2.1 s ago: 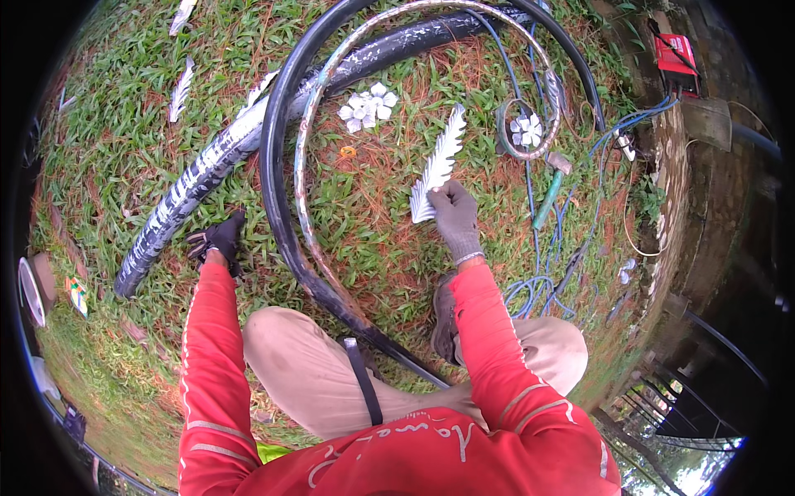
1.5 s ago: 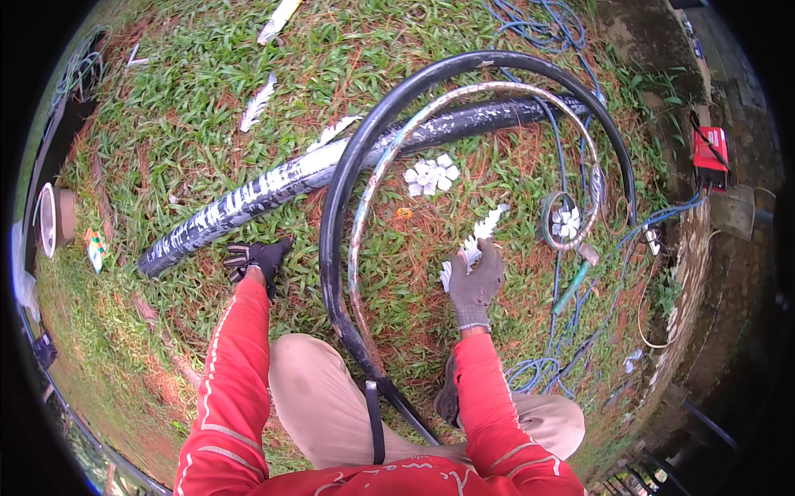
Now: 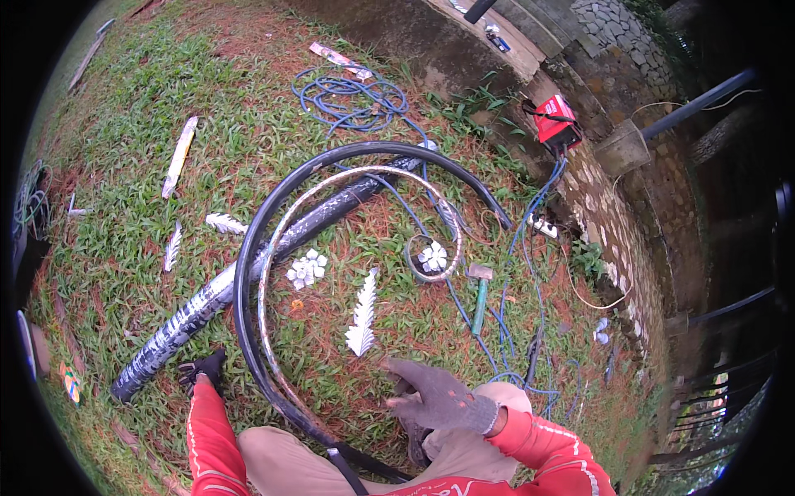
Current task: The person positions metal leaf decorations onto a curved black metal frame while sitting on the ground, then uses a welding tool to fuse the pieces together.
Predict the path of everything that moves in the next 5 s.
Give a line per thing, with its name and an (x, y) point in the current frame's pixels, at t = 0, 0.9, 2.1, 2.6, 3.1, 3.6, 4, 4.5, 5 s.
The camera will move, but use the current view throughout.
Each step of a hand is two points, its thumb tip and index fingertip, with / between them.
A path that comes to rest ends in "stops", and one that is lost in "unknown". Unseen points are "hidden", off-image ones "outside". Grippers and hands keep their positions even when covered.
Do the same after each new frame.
silver metal leaf with green marks: hidden hidden (462, 3) (462, 3) (462, 3) (462, 3) (460, 4) outside outside
bright silver metal leaf: hidden hidden (496, 26) (496, 26) (496, 26) (488, 30) (509, 30) (630, 55) (709, 148)
left hand: (223, 350)/(204, 359) outside (494, 223)/(406, 273) (396, 122)/(336, 114) outside (449, 9)/(456, 1) (446, 9)/(435, 2) outside/(423, 0) outside
right hand: (387, 407)/(380, 365) (533, 465)/(536, 436) (620, 301)/(621, 305) (594, 344)/(588, 356) (582, 104)/(583, 113) (481, 35)/(490, 50) (508, 40)/(503, 40) (634, 74)/(628, 69) (715, 182)/(708, 171)

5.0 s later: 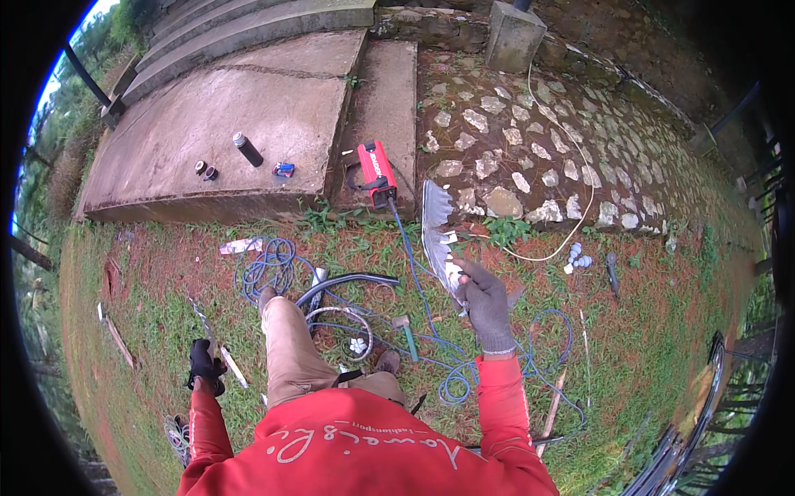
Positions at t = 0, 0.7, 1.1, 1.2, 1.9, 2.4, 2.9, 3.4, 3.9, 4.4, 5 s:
silver metal leaf with green marks: (201, 317) (210, 406) outside outside outside outside (305, 441) (286, 419) (282, 411) stops
bright silver metal leaf: (439, 238) (398, 288) (330, 303) (322, 315) (390, 460) (328, 432) (328, 395) (364, 381) (362, 383) (352, 393) (351, 400)
grey metal leaf: hidden hidden hidden hidden hidden hidden hidden hidden hidden (359, 372) (375, 384)
left hand: (202, 341)/(207, 343) (222, 428)/(230, 419) outside outside outside outside (311, 454)/(307, 448) (288, 429)/(286, 425) (295, 424)/(280, 420) stops
right hand: (461, 282)/(453, 264) (433, 297)/(426, 303) (370, 307)/(373, 306) (359, 314)/(365, 315) (406, 442)/(412, 444) (356, 426)/(357, 417) (353, 389)/(347, 380) (387, 383)/(385, 374) (381, 390)/(383, 380) (376, 388)/(383, 370) (387, 374)/(389, 366)

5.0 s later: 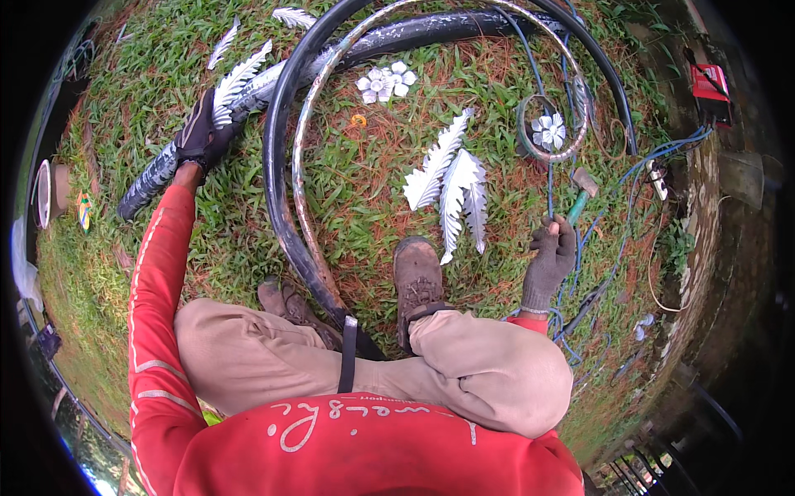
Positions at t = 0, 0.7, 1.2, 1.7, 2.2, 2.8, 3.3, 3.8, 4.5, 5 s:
silver metal leaf with green marks: (238, 84) (241, 88) (260, 90) (254, 94) (259, 94) (272, 88) (276, 85) (276, 83) (223, 87) (213, 93)
hammer with green handle: (575, 208) (595, 215) (550, 66) (268, 94) (272, 93) (246, 113) (258, 110) (263, 109) (526, 172) (521, 193)
left hand: (235, 126)/(210, 92) (215, 132)/(200, 92) (224, 137)/(212, 92) (221, 139)/(212, 96) (220, 144)/(212, 100) (217, 146)/(210, 106) (221, 142)/(214, 102) (220, 141)/(210, 104) (201, 132)/(181, 104) (418, 160)/(446, 155)
right hand: (549, 229)/(554, 220) (566, 226)/(566, 228) (483, 138)/(498, 117) (255, 138)/(263, 101) (252, 136)/(262, 96) (238, 154)/(242, 117) (251, 153)/(256, 117) (255, 149)/(265, 114) (518, 207)/(534, 190) (520, 222)/(525, 220)

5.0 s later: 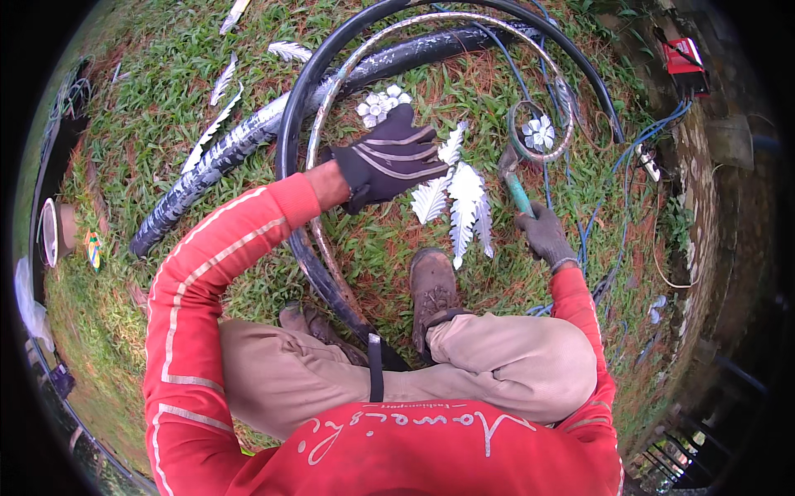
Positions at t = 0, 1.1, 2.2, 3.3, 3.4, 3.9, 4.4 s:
silver metal leaf: (437, 186) (276, 13) (179, 158) stops
bright silver metal leaf: (463, 211) (463, 211) (459, 189) (257, 120) (247, 125) stops
hammer with green handle: (517, 192) (513, 171) (511, 173) (492, 128) (443, 99) (345, 132) (239, 105)
left hand: (418, 173)/(443, 165) (253, 39)/(250, 30) (464, 215)/(432, 196) (245, 135)/(239, 118) (250, 133)/(241, 116) (241, 141)/(232, 120) (243, 149)/(230, 122)
right hand: (520, 218)/(524, 216) (528, 191)/(533, 197) (522, 199)/(528, 197) (515, 182)/(515, 148) (475, 154)/(475, 114) (385, 182)/(391, 137) (268, 153)/(275, 109)

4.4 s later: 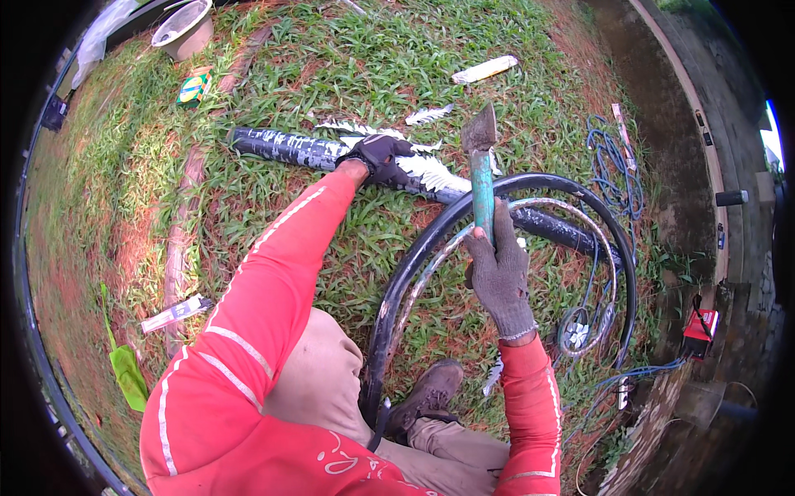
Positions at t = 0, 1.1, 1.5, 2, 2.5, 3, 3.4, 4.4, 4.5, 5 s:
bright silver metal leaf: (430, 172) (425, 175) (434, 179) (421, 177) (427, 179) (411, 122) stops
grey metal leaf: (493, 374) (493, 374) (493, 374) (493, 374) (493, 374) (493, 374) (493, 374) (449, 149) (433, 162) (433, 176)
hammer with green handle: (481, 180) (436, 191) (418, 184) (435, 194) (511, 231) (521, 336) (523, 323) (590, 271) (582, 265) (518, 238)
left hand: (403, 181)/(411, 150) (396, 178)/(407, 148) (391, 175)/(410, 154) (393, 176)/(399, 155) (389, 181)/(404, 155) (380, 143)/(389, 109) (483, 266)/(478, 246) (422, 170)/(441, 141) (412, 164)/(429, 142) (407, 176)/(420, 159)
right hand: (473, 233)/(492, 206) (431, 226)/(452, 205) (415, 227)/(434, 206) (426, 232)/(447, 211) (510, 272)/(523, 250) (503, 364)/(516, 361) (500, 358)/(512, 350) (540, 303)/(556, 296) (535, 301)/(549, 297) (496, 287)/(509, 275)

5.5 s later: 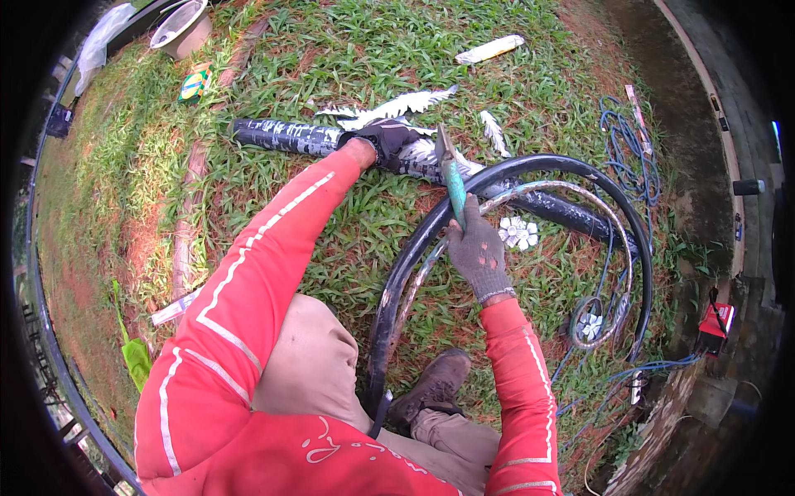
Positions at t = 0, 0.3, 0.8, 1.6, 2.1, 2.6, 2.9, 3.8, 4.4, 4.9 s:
grey metal leaf: (429, 156) (429, 160) (426, 160) (431, 160) (434, 160) (433, 161) (422, 140) (377, 200) (448, 321) (457, 290)
hammer with green handle: (453, 184) (454, 172) (447, 172) (450, 168) (455, 175) (542, 292) (519, 320) (512, 314) (541, 341) (541, 341)
left hand: (404, 160)/(417, 142) (399, 157)/(407, 145) (401, 158)/(400, 149) (402, 160)/(398, 151) (401, 157)/(404, 146) (397, 162)/(407, 140) (389, 152)/(400, 122) (368, 247)/(382, 237) (429, 310)/(428, 303) (476, 280)/(508, 262)
right hand: (457, 222)/(478, 194) (444, 217)/(467, 188) (445, 209)/(463, 184) (440, 204)/(457, 190) (446, 207)/(461, 193) (533, 330)/(549, 308) (504, 362)/(521, 342) (488, 357)/(522, 327) (499, 335)/(531, 304) (454, 323)/(468, 305)

